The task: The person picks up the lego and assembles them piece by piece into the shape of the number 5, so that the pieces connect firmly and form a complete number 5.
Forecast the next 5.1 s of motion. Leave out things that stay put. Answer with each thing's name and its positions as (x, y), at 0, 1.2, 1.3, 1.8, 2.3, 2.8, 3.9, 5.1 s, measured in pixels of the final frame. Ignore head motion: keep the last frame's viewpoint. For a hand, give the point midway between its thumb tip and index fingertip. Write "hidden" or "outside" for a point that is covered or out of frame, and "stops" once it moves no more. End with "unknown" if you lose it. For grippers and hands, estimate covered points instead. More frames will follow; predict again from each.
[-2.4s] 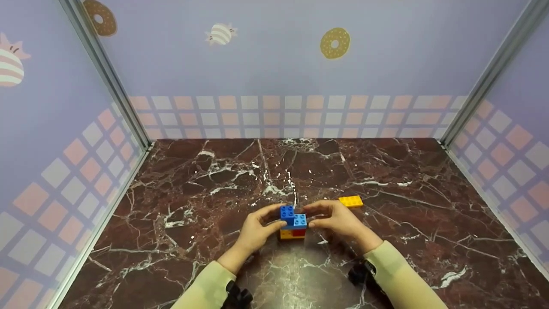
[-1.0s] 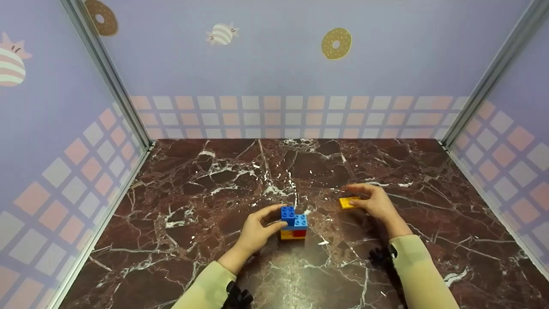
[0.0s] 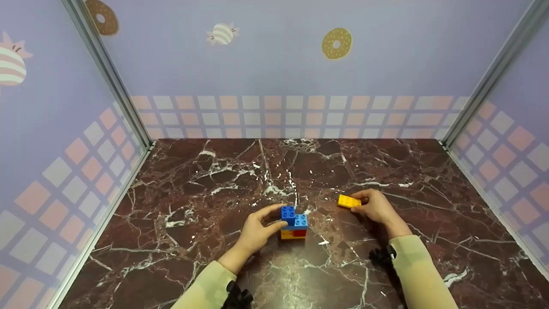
flat yellow lego plate: (349, 203) (329, 198) (328, 198) (321, 199) (315, 202) (306, 204) (296, 209) (296, 210)
right hand: (348, 199) (329, 195) (327, 195) (319, 196) (314, 199) (306, 202) (295, 206) (295, 207)

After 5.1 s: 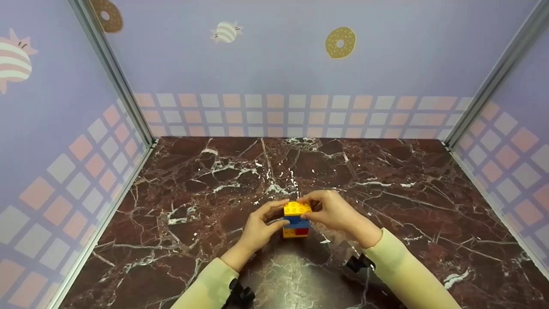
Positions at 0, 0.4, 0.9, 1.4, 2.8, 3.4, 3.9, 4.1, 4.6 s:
flat yellow lego plate: (298, 209) (298, 209) (298, 209) (297, 209) (297, 209) (297, 207) (295, 200) (295, 198) (294, 194)

